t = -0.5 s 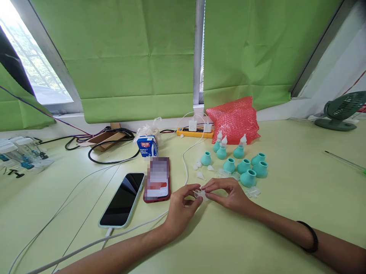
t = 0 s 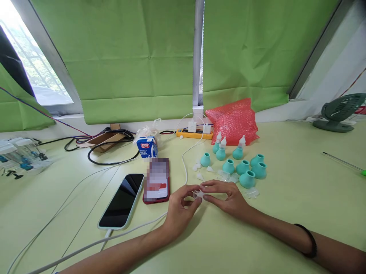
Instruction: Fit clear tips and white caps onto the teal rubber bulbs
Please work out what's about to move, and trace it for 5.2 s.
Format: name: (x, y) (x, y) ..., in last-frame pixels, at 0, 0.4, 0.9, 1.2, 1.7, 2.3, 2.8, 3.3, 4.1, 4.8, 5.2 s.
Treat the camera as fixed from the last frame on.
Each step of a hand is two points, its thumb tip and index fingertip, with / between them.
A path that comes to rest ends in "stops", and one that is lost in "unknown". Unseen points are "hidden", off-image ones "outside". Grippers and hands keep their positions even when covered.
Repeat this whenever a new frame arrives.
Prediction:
teal rubber bulb: (247, 180) (247, 180) (247, 180) (247, 180) (247, 180) (247, 180) (247, 180) (247, 180) (247, 180) (247, 179) (224, 187)
clear plastic tip: (198, 195) (198, 195) (197, 196) (203, 196) (203, 196) (203, 199) (203, 202) (204, 202) (203, 199) (199, 195) (198, 191)
left hand: (202, 198)/(201, 189) (202, 198)/(201, 191) (201, 199)/(201, 192) (201, 200)/(201, 193) (206, 203)/(205, 191) (208, 204)/(204, 197) (200, 194)/(203, 201) (203, 194)/(200, 202) (208, 203)/(205, 197) (204, 196)/(202, 193) (201, 197)/(200, 188)
right hand: (205, 197)/(200, 190) (207, 197)/(197, 194) (204, 201)/(198, 196) (205, 202)/(197, 189) (205, 204)/(199, 193) (205, 208)/(198, 196) (205, 208)/(200, 205) (203, 211)/(201, 211) (205, 203)/(199, 195) (242, 178)/(244, 173) (222, 191)/(217, 177)

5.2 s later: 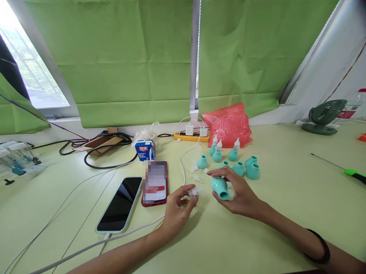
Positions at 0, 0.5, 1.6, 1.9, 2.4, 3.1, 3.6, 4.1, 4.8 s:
teal rubber bulb: (220, 187) (219, 200) (220, 212) (215, 209) (193, 220) (193, 220) (190, 211) (189, 211) (187, 211)
clear plastic tip: (196, 193) (202, 197) (207, 212) (199, 198) (197, 201) (201, 203) (201, 204) (199, 204) (196, 203)
white pointed cap: (197, 178) (197, 178) (197, 178) (197, 178) (197, 178) (203, 187) (209, 195) (204, 196) (200, 198)
left hand: (198, 198)/(197, 189) (203, 201)/(204, 197) (209, 218)/(213, 212) (206, 202)/(207, 203) (203, 206)/(202, 201) (205, 206)/(204, 204) (206, 209)/(205, 205) (204, 207)/(206, 212) (202, 205)/(206, 214)
right hand: (218, 191)/(213, 178) (215, 200)/(212, 199) (217, 224)/(219, 219) (209, 220)/(204, 207) (218, 187)/(215, 182) (203, 185)/(198, 184) (211, 193)/(206, 192) (205, 201)/(207, 198) (202, 198)/(210, 198)

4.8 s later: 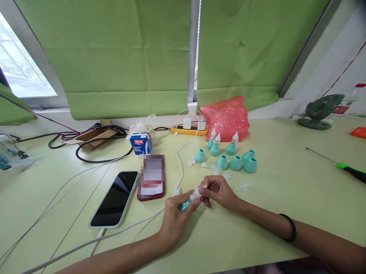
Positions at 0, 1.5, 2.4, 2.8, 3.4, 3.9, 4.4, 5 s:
teal rubber bulb: (184, 205) (253, 138) (252, 149) (258, 151) stops
teal rubber bulb: (249, 156) (249, 156) (249, 156) (249, 156) (249, 156) (246, 151) (244, 133) (201, 199)
clear plastic tip: (194, 197) (257, 133) hidden hidden hidden hidden (263, 142) (263, 142)
white pointed cap: (198, 193) hidden hidden hidden hidden (265, 137) stops
left hand: (201, 199)/(204, 208) (197, 203)/(203, 202) (195, 207)/(205, 205) (195, 207)/(204, 205) (194, 208)/(203, 205) (194, 209)/(203, 205) (201, 205)/(199, 190) (200, 197)/(198, 197)
right hand: (200, 193)/(208, 192) (263, 126)/(261, 126) (255, 130)/(253, 136) (259, 133)/(260, 135) (250, 137)/(254, 134) (240, 148)/(251, 154) (233, 146)/(237, 142) (209, 193)/(210, 194)

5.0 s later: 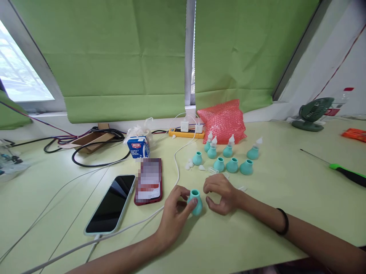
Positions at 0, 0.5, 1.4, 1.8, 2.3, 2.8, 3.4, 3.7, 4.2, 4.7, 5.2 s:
teal rubber bulb: (195, 202) (202, 222) (187, 197) (185, 194) (182, 190) stops
clear plastic tip: hidden hidden (218, 194) (218, 194) (219, 192) (199, 193) (195, 200) (193, 201) (192, 201) (192, 202) (196, 201)
left hand: (196, 200)/(194, 200) (206, 230)/(211, 216) (194, 198)/(190, 194) (190, 197)/(188, 187) (189, 215)/(194, 202) (199, 232)/(209, 233) (200, 206)/(193, 206) (197, 206)/(195, 200) (196, 203)/(195, 198) (196, 205)/(194, 200) (197, 209)/(195, 206)
right hand: (205, 196)/(206, 197) (191, 203)/(179, 193) (208, 177)/(208, 177) (209, 175)/(209, 178) (217, 194)/(216, 199) (196, 187)/(196, 188) (200, 203)/(200, 203) (202, 201)/(199, 199) (200, 201)/(196, 198) (202, 203)/(196, 200) (200, 207)/(195, 191)

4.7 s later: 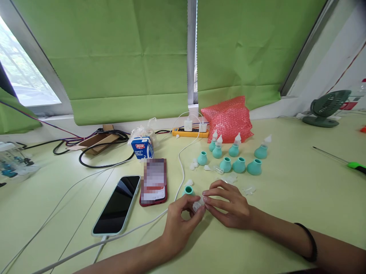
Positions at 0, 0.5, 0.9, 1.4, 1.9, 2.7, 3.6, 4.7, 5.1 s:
teal rubber bulb: (189, 192) (189, 192) (189, 192) (189, 192) (189, 192) (192, 200) (195, 209) (197, 212) (201, 226)
clear plastic tip: (198, 204) (203, 204) (205, 205) (205, 205) (206, 203) (212, 185) (209, 204) (208, 206) (215, 215)
left hand: (203, 207)/(201, 203) (204, 212)/(201, 209) (205, 214)/(201, 216) (204, 215)/(201, 214) (199, 221)/(194, 207) (198, 201)/(198, 189) (205, 210)/(204, 206) (208, 212)/(203, 207) (212, 225)/(213, 210)
right hand: (209, 205)/(203, 203) (208, 211)/(202, 194) (208, 215)/(200, 204) (211, 215)/(201, 202) (212, 209)/(203, 200) (216, 186)/(209, 181) (214, 209)/(206, 203) (208, 214)/(204, 208) (201, 188)/(191, 177)

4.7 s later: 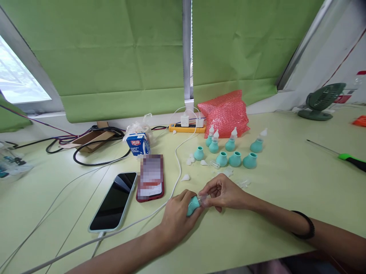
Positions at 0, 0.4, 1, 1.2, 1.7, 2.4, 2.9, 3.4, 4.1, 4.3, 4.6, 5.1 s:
teal rubber bulb: (192, 206) (195, 219) (185, 202) (183, 201) (184, 203) (187, 206) (187, 208) (199, 157) (202, 142) stops
clear plastic tip: (204, 200) (210, 208) (197, 192) (196, 190) (197, 194) (199, 198) (200, 198) (213, 146) (202, 135) stops
white pointed cap: (186, 177) (186, 177) (201, 180) (205, 187) (204, 186) (204, 193) (205, 194) (220, 141) (203, 130) stops
left hand: (203, 205)/(199, 201) (206, 218)/(207, 204) (197, 200)/(195, 196) (196, 197)/(193, 195) (197, 201)/(195, 198) (198, 204)/(196, 200) (199, 206)/(198, 200) (189, 199)/(188, 180) (192, 202)/(199, 197) (192, 203)/(198, 196) (192, 205)/(200, 201) (195, 204)/(202, 200)
right hand: (203, 208)/(199, 202) (197, 183)/(186, 172) (201, 185)/(199, 177) (210, 194)/(204, 184) (209, 193)/(201, 183) (211, 203)/(204, 193) (214, 205)/(205, 193) (221, 138)/(223, 144) (201, 129)/(202, 132) (203, 126)/(203, 127) (213, 166)/(214, 168) (213, 171)/(212, 173)

